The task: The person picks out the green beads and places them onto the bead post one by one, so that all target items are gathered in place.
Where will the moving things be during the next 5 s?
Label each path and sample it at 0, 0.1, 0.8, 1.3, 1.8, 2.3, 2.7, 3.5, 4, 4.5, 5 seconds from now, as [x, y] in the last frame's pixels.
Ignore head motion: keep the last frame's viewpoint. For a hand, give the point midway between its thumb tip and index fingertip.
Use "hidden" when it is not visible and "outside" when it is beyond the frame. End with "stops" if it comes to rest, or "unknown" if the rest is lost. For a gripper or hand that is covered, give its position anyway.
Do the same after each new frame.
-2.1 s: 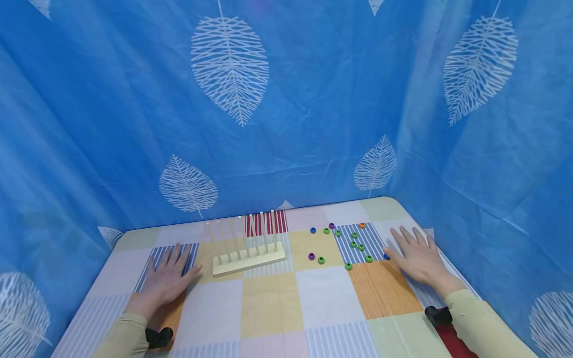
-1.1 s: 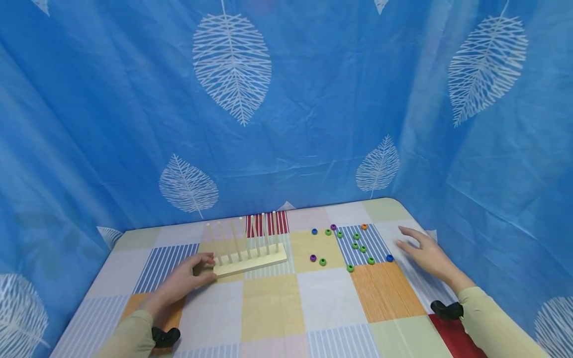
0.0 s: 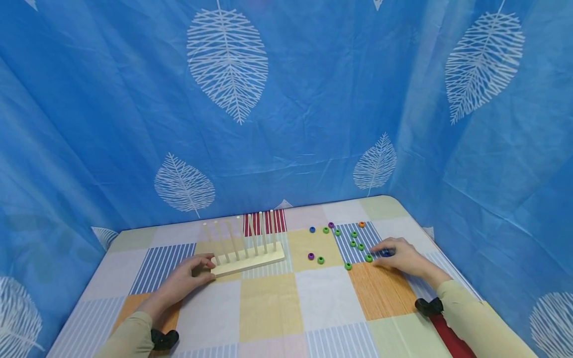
green bead: [369, 259] [369, 259] [369, 259] [369, 259] [369, 258] [369, 258] [370, 259] [358, 233] [313, 216] [269, 208] [234, 207]
right hand: [374, 258] [373, 258] [372, 259] [372, 259] [372, 259] [372, 259] [371, 260] [361, 235] [315, 218] [270, 211] [234, 211]

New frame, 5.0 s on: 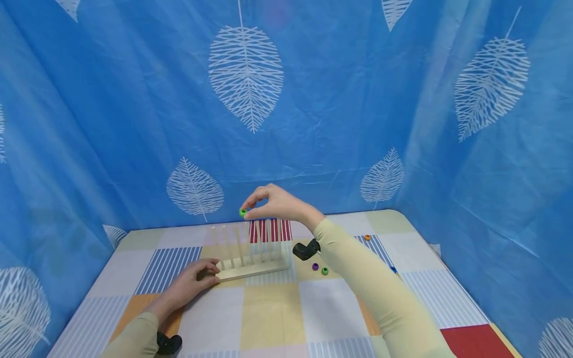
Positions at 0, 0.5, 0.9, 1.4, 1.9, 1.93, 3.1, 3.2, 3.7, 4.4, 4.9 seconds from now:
green bead: [244, 212] [222, 216] [216, 219] [212, 221] [212, 225] [212, 225] [224, 267] stops
right hand: [244, 215] [224, 219] [218, 220] [213, 221] [213, 224] [213, 224] [222, 218] [226, 217] [259, 210] [307, 219] [333, 248]

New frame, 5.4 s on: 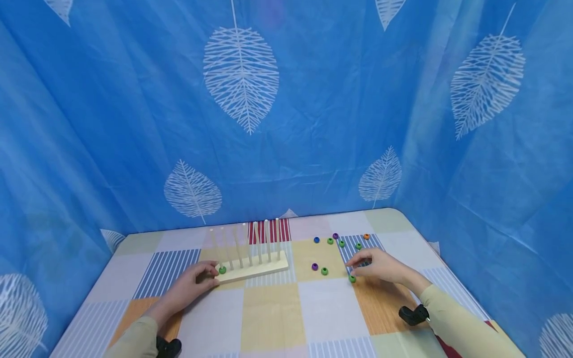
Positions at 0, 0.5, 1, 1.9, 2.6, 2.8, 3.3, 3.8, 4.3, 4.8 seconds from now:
green bead: [353, 278] [353, 278] [353, 278] [352, 277] [352, 278] [352, 278] [352, 278] [352, 277] [345, 252] [327, 230]
right hand: [352, 270] [355, 276] [355, 277] [354, 278] [354, 279] [354, 279] [354, 279] [355, 278] [348, 253] [331, 232]

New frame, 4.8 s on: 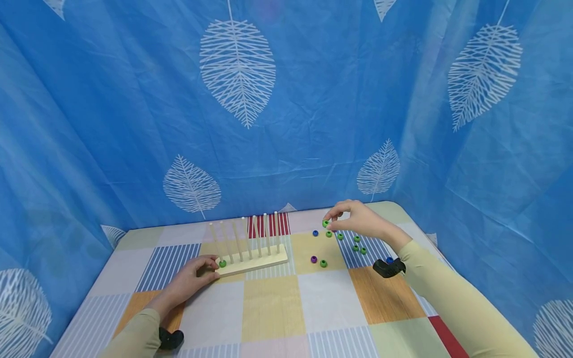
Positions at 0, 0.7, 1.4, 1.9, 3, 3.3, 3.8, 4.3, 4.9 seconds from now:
green bead: [325, 223] [292, 211] [264, 206] [247, 207] [210, 220] [209, 221] [208, 223] [221, 260] [221, 260]
right hand: [329, 225] [294, 213] [265, 209] [248, 210] [212, 221] [210, 221] [209, 224] [210, 223] [283, 204]

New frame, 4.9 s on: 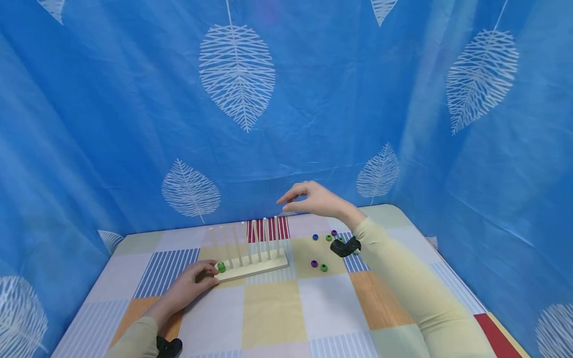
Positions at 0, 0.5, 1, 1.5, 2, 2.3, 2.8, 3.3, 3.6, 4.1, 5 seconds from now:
right hand: [283, 207] [321, 219] [341, 232] [362, 241] [368, 252] stops

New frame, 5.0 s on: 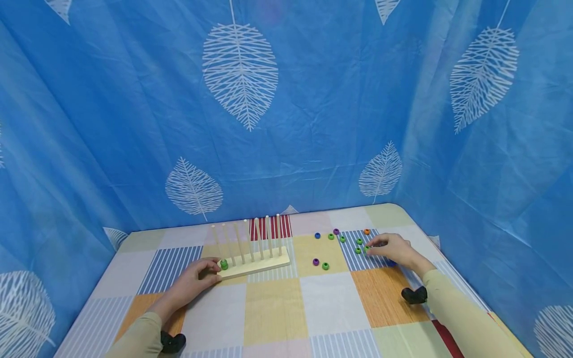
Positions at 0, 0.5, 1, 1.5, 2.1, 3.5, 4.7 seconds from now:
green bead: [368, 249] [352, 224] [319, 214] [289, 210] [253, 210] [216, 219] [222, 258]
right hand: [369, 250] [355, 226] [322, 216] [291, 212] [255, 212] [216, 219] [211, 225]

